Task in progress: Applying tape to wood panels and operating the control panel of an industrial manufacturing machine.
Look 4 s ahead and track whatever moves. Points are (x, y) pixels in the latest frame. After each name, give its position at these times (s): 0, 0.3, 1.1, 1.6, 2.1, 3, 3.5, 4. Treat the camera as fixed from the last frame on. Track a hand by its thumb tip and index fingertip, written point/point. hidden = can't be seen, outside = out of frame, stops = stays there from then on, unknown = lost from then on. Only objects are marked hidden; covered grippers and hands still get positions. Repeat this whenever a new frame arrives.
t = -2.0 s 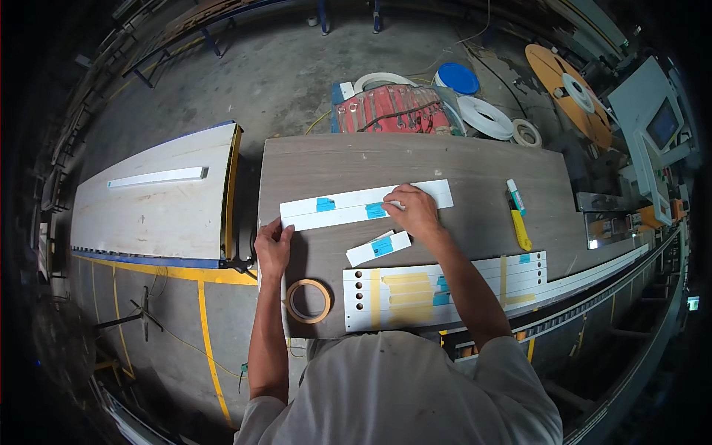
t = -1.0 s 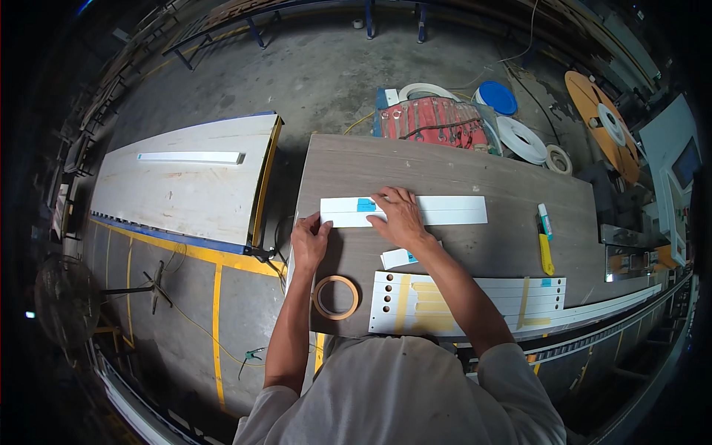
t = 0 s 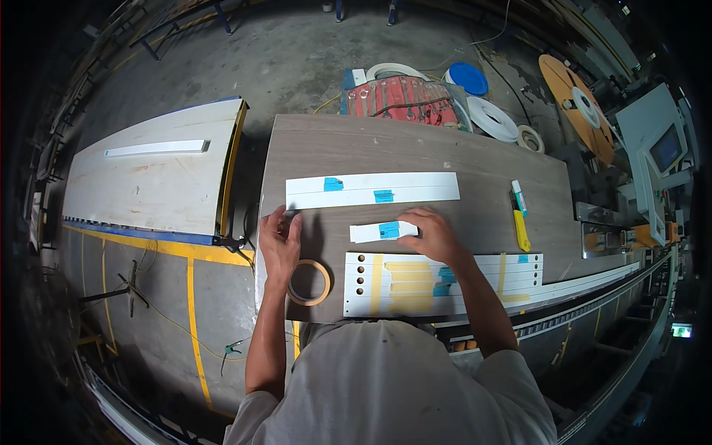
short white panel with blue label: (384, 230) (396, 217) (394, 214) (394, 224) stops
shorter white panel with blue label: hidden (376, 233) (336, 233) (333, 232) (346, 239) (346, 235) (337, 236) (328, 232)
left hand: (297, 218)/(284, 208) (332, 237)/(321, 224) (314, 248)/(313, 224) (314, 248)/(307, 236) (320, 247)/(322, 242) (324, 254)/(324, 234) (315, 248)/(314, 229) (305, 247)/(302, 223)
right hand: (403, 241)/(401, 219) (411, 231)/(414, 209) (406, 230)/(412, 210) (408, 236)/(413, 216) (370, 239)/(367, 225) (382, 225)/(374, 213) (399, 222)/(398, 212) (413, 238)/(419, 216)

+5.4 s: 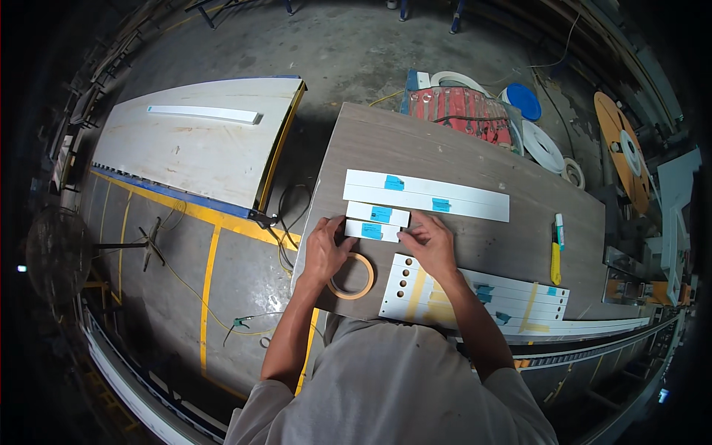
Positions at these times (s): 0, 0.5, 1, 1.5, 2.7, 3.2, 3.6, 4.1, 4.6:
left hand: (352, 240)/(343, 218) (353, 238)/(344, 215) (354, 239)/(344, 214) (354, 240)/(342, 215) (341, 208)/(339, 195) (356, 196)/(343, 180) (352, 195)/(340, 183) (353, 233)/(339, 220) (347, 232)/(340, 216)

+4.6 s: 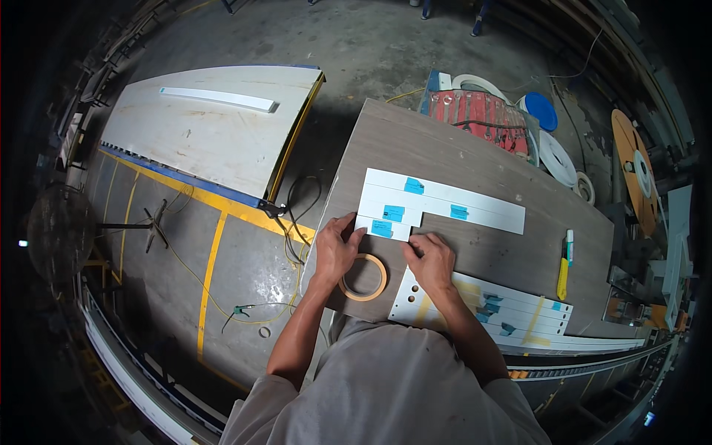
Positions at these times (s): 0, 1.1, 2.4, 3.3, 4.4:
right hand: (407, 247)/(412, 242) (406, 246)/(412, 242) (431, 243)/(443, 236) (410, 263)/(413, 253) (363, 244)/(365, 241)

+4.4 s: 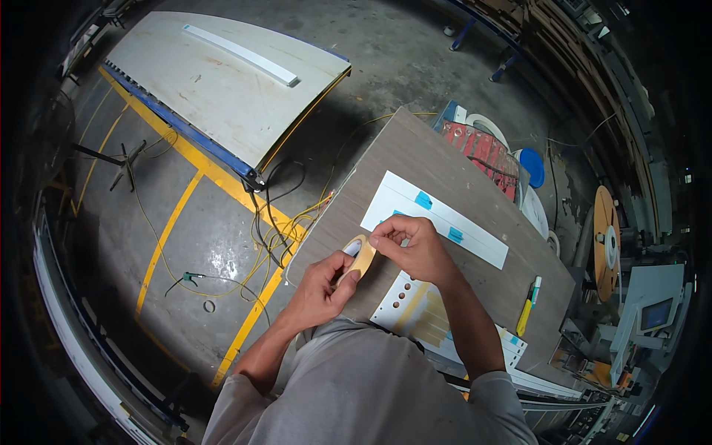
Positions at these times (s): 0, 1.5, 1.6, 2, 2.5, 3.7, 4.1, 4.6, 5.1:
roll of yellow masking tape: (354, 261) (342, 272) (341, 272) (342, 267) (341, 265) (340, 267) (341, 267) (345, 271) (347, 263)
left hand: (357, 274)/(353, 277) (365, 241)/(362, 250) (365, 241)/(362, 250) (368, 237)/(363, 246) (365, 238)/(361, 248) (359, 237)/(357, 248) (360, 238)/(357, 249) (368, 240)/(359, 255) (365, 244)/(344, 233)
right hand: (373, 240)/(374, 239) (408, 206)/(411, 206) (408, 204)/(410, 204) (399, 182)/(401, 183) (395, 182)/(400, 179) (383, 193)/(397, 180) (367, 219)/(395, 176) (404, 219)/(425, 194) (405, 261)/(416, 250)

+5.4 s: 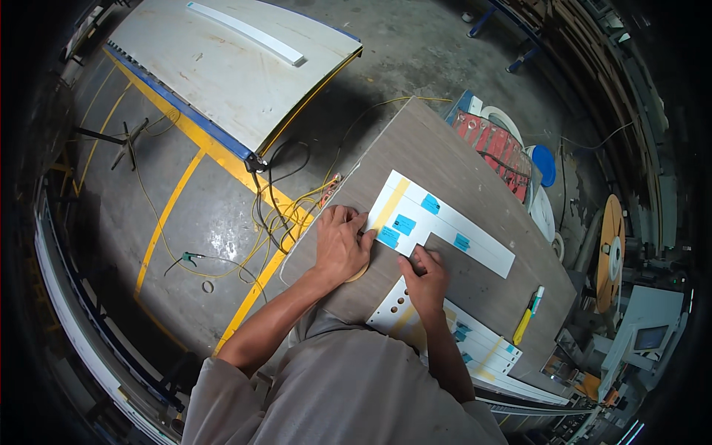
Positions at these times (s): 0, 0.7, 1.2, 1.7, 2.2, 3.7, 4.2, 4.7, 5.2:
roll of yellow masking tape: (347, 260) (346, 260) (340, 254) (342, 252) (342, 252) (354, 269) (342, 265) (346, 271) (350, 278)
left hand: (372, 235)/(365, 217) (364, 232)/(364, 217) (366, 230)/(364, 213) (366, 231)/(363, 216) (366, 230)/(363, 216) (360, 232)/(362, 246) (361, 238)/(354, 245) (358, 236)/(353, 235) (371, 293)/(356, 260)
right hand: (401, 261)/(416, 248) (401, 260)/(413, 248) (403, 259)/(416, 247) (381, 218)/(415, 170) (403, 186)/(410, 177) (370, 227)/(391, 196) (366, 231)/(390, 196) (365, 230)/(387, 195) (361, 231)/(395, 188)

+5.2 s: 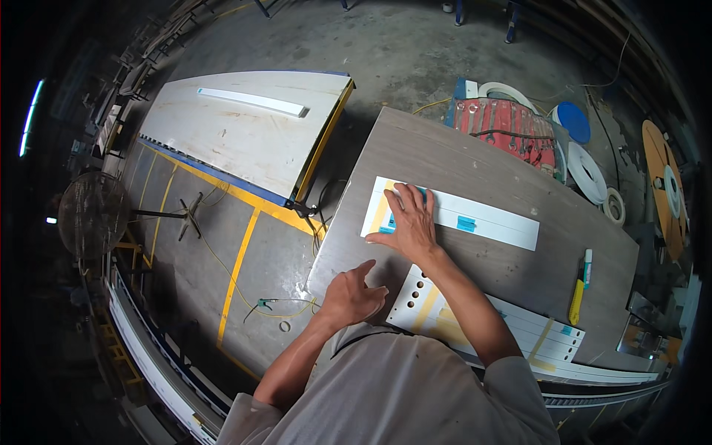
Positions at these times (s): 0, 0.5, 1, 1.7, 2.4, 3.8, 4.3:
roll of yellow masking tape: (363, 281) (364, 285) (367, 266) (388, 282) (376, 275) stops
left hand: (384, 292)/(371, 265) (376, 276)/(363, 256) (372, 270)/(364, 242) (399, 259)/(394, 251) (396, 254)/(394, 265) stops
right hand: (372, 239)/(391, 193) (389, 185)/(396, 178) (394, 232)/(398, 210) (430, 203)/(433, 203) (434, 199)/(438, 195) (424, 209)/(437, 187) (402, 244)/(430, 196)

